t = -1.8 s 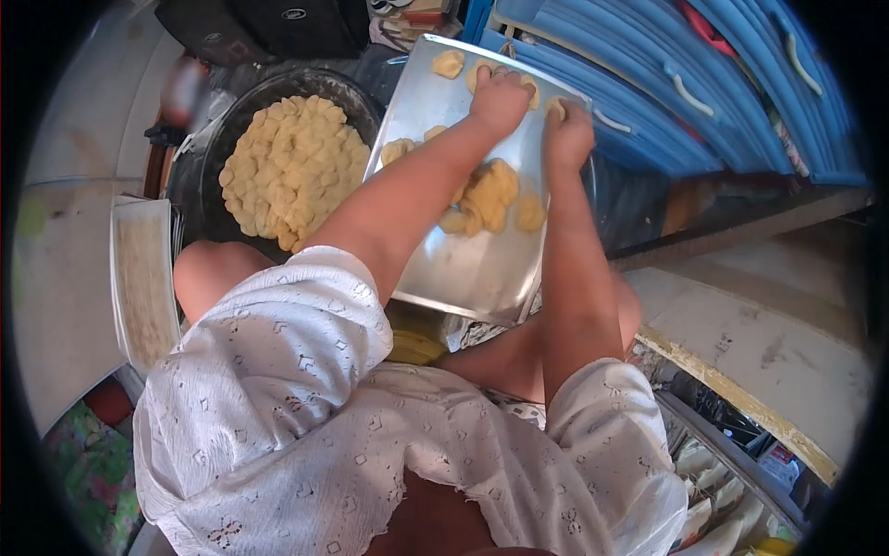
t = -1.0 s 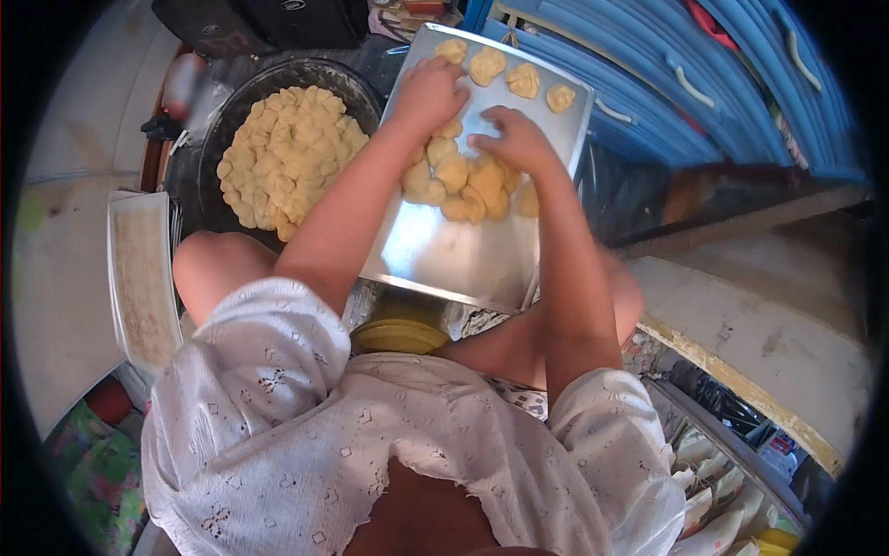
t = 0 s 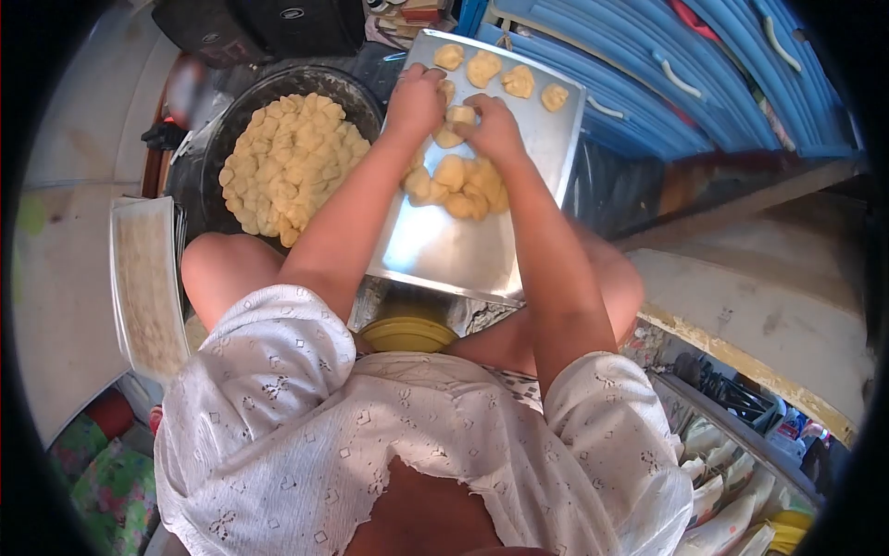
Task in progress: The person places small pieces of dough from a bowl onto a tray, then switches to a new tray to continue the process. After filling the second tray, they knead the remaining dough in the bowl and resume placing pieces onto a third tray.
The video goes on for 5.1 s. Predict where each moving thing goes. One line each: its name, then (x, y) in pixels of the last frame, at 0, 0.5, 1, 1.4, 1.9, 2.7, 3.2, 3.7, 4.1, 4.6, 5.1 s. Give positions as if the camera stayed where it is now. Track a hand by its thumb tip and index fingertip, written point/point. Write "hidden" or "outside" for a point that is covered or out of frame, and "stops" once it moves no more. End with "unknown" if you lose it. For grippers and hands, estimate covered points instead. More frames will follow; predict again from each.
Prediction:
dough piece: (458, 120) (476, 110) (479, 110) (472, 111) (464, 111) (479, 110) (470, 115) stops
dough piece: hidden (501, 150) (511, 123) stops
dough piece: hidden hidden (508, 144) (538, 142) (544, 131) stops
dough piece: hidden hidden hidden hidden hidden hidden (417, 170) (400, 164) (396, 144) (437, 127) (444, 140)
dough piece: hidden hidden hidden hidden hidden hidden hidden (445, 178) (448, 189) (501, 166) (502, 165)
dough piece: (532, 194) (532, 194) (532, 194) (532, 194) (532, 194) (532, 194) (532, 194) (532, 194) (532, 194) (535, 185) (537, 176)
left hand: (437, 91)/(443, 78) (473, 131)/(477, 113) (476, 119)/(483, 111) (505, 135)/(512, 115) (518, 138)/(525, 117) (474, 126)/(483, 106) (406, 173)/(416, 152) (394, 152)/(402, 129) (394, 130)/(401, 104) (437, 139)/(442, 112) (440, 147)/(443, 116)
right hand: (465, 114)/(475, 102) (509, 146)/(508, 140) (516, 119)/(527, 107) (539, 147)/(559, 125) (544, 135)/(552, 119) (493, 151)/(502, 127) (472, 141)/(487, 126) (453, 190)/(467, 161) (452, 202)/(446, 183) (500, 175)/(507, 157) (536, 177)/(544, 163)

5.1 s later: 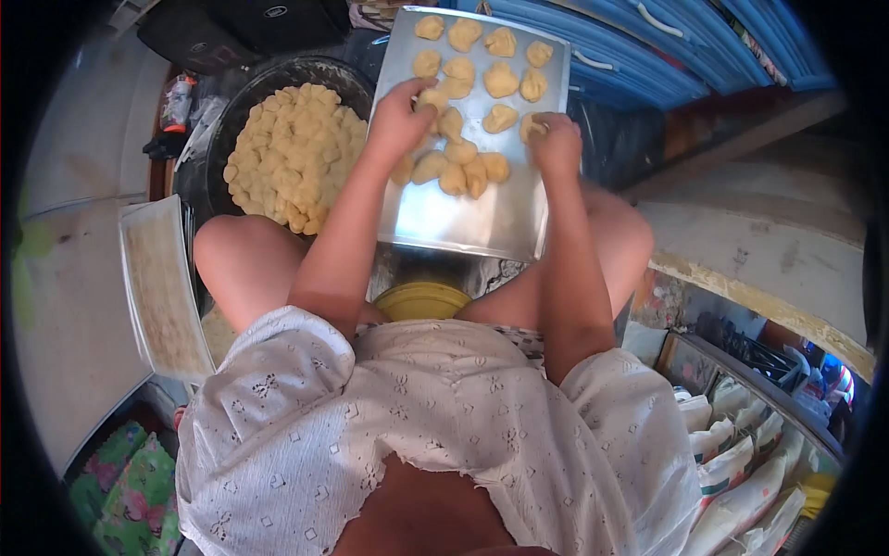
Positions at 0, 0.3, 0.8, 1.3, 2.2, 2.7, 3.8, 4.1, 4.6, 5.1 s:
dough piece: (432, 100) (425, 104) (415, 109) (413, 114) (413, 114) (413, 114) (413, 114) (413, 114) (413, 114) (420, 107)
dough piece: hidden hidden hidden (462, 163) (480, 158) (480, 156) (483, 167) (483, 167) hidden hidden
left hand: (429, 107)/(429, 79) (435, 123)/(433, 119) (416, 119)/(401, 98) (399, 181)/(393, 155) (446, 155)/(439, 139) (433, 159)/(431, 137) (408, 192)/(402, 174) (395, 210)/(387, 193) (401, 163)/(383, 143) (421, 117)/(409, 87)
right hand: (530, 130)/(537, 117) (487, 134)/(487, 107) (441, 130)/(443, 112) (464, 177)/(473, 161) (519, 179)/(530, 162) (478, 163)/(484, 146) (440, 226)/(441, 201) (466, 227)/(471, 206) (467, 182)/(468, 164) (461, 129)/(456, 113)

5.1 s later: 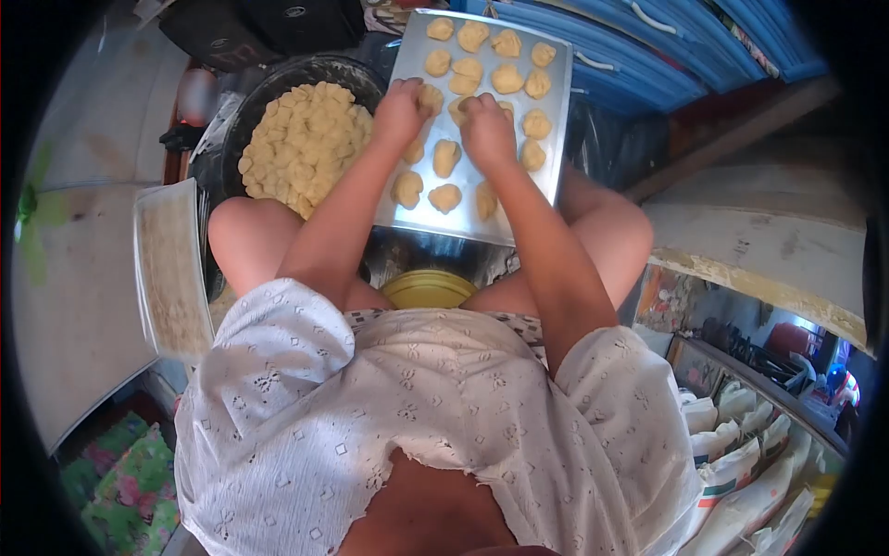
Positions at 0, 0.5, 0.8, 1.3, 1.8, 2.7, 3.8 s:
dough piece: hidden hidden hidden hidden hidden (332, 208) (384, 161)
left hand: (431, 110)/(420, 82) (422, 139)/(421, 119) (461, 160)/(463, 142) (455, 126)/(451, 109) (453, 211)/(458, 187) (331, 194)/(328, 194) (369, 162)/(370, 149)
right hand: (468, 121)/(463, 107) (471, 160)/(479, 139) (486, 155)/(493, 139) (495, 122)/(505, 103) (483, 196)/(486, 183) (340, 233)/(335, 218) (377, 184)/(380, 145)

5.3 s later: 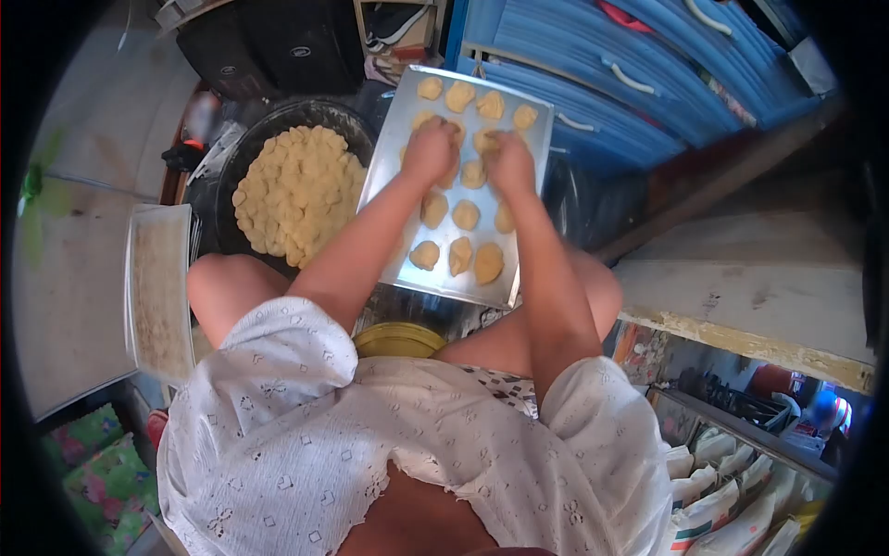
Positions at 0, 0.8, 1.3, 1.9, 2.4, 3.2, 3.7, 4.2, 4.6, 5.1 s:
gray and black jacket: hidden hidden hidden hidden hidden hidden (768, 193) (515, 194) (233, 316) (167, 443)
left hand: (452, 147)/(455, 130) (468, 150)/(472, 136) (447, 182)/(453, 160) (357, 199)/(357, 174) (406, 217)/(413, 177) (376, 234)/(379, 202) (784, 169)/(758, 141) unknown
right hand: (486, 157)/(487, 138) (515, 156)/(524, 139) (480, 189)/(484, 161) (524, 173)/(526, 160) (760, 45)/(799, 57) unknown

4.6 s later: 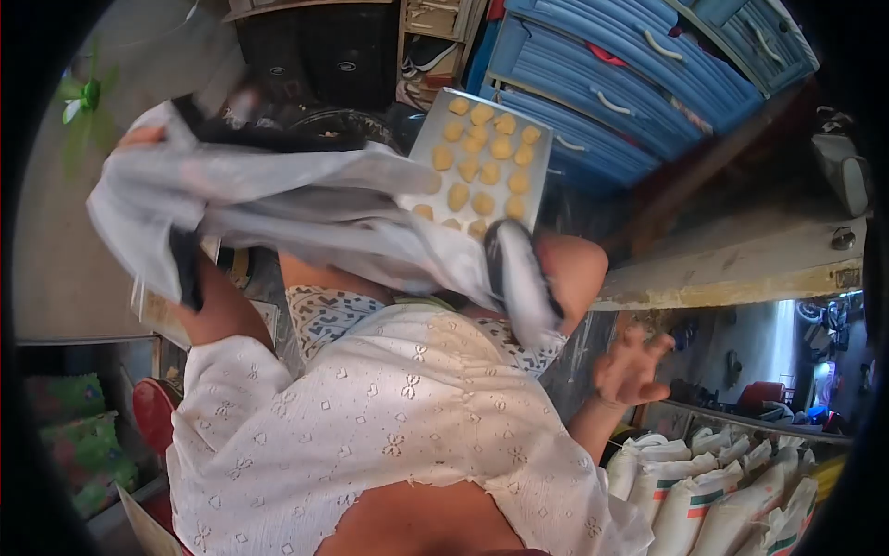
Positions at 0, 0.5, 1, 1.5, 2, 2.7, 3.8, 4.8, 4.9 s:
gray and black jacket: (313, 208) (183, 338) (410, 323) (412, 314) (405, 348) (356, 277) stops
stained metal baking tray: (161, 317) (161, 317) (161, 317) (161, 317) (161, 317) (161, 317) (190, 219) (439, 167) (457, 169)
left hand: (195, 169)/(212, 128) (223, 279)/(217, 230) (239, 322)/(227, 298) (302, 267)/(295, 247) (234, 287)/(238, 279) (238, 253)/(221, 237) (223, 298)/(212, 270) (357, 178)/(359, 186) (378, 176)/(380, 182)
right hand: (656, 389)/(652, 334) (381, 305)/(370, 287) (580, 319)/(578, 312) (547, 329)/(553, 320) (650, 366)/(642, 364) (530, 235)/(537, 220) (227, 258)/(234, 267) (513, 196)/(518, 187) (523, 201)/(528, 193)

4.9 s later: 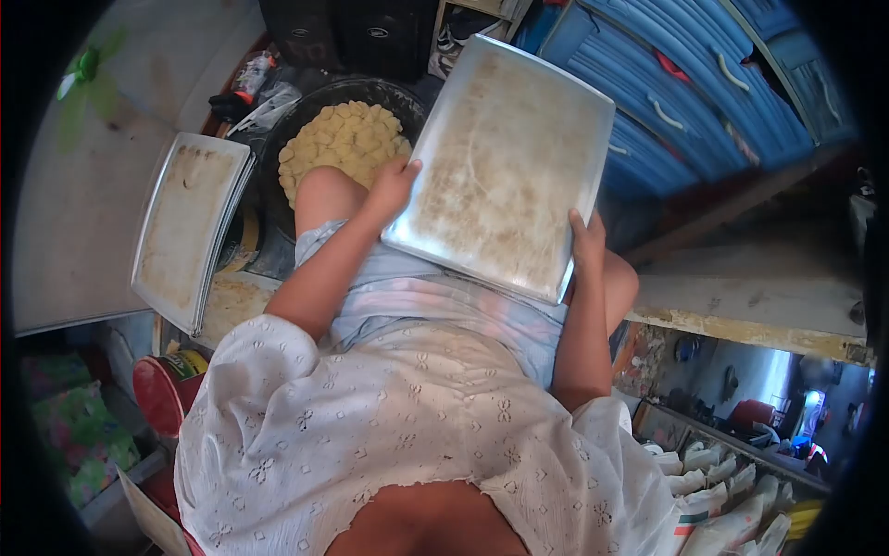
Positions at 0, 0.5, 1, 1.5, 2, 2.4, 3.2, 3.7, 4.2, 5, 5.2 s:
stained metal baking tray: (506, 167) (509, 176) (509, 175) (518, 147) stops
clump of dough pieces: hidden hidden hidden hidden (370, 181) (370, 181) (366, 197) (369, 190) (412, 80) (511, 160) (511, 169)
left hand: (416, 163)/(417, 169) (432, 187)/(432, 165) (433, 190)/(432, 161) (340, 143)/(340, 128) (376, 194)/(379, 166) (371, 199)/(374, 177) (366, 229)/(372, 192) (364, 201)/(363, 184) (403, 89)/(411, 67) (492, 134)/(499, 130) (502, 125)/(504, 117)
right hand: (571, 209)/(575, 200) (570, 218)/(587, 204) (549, 207)/(573, 186) (377, 143)/(379, 121) (396, 205)/(403, 180) (395, 210)/(394, 180) (393, 210)/(380, 195) (379, 193)/(379, 183) (436, 93)/(427, 80) (533, 138)/(535, 135) (558, 99)/(558, 102)

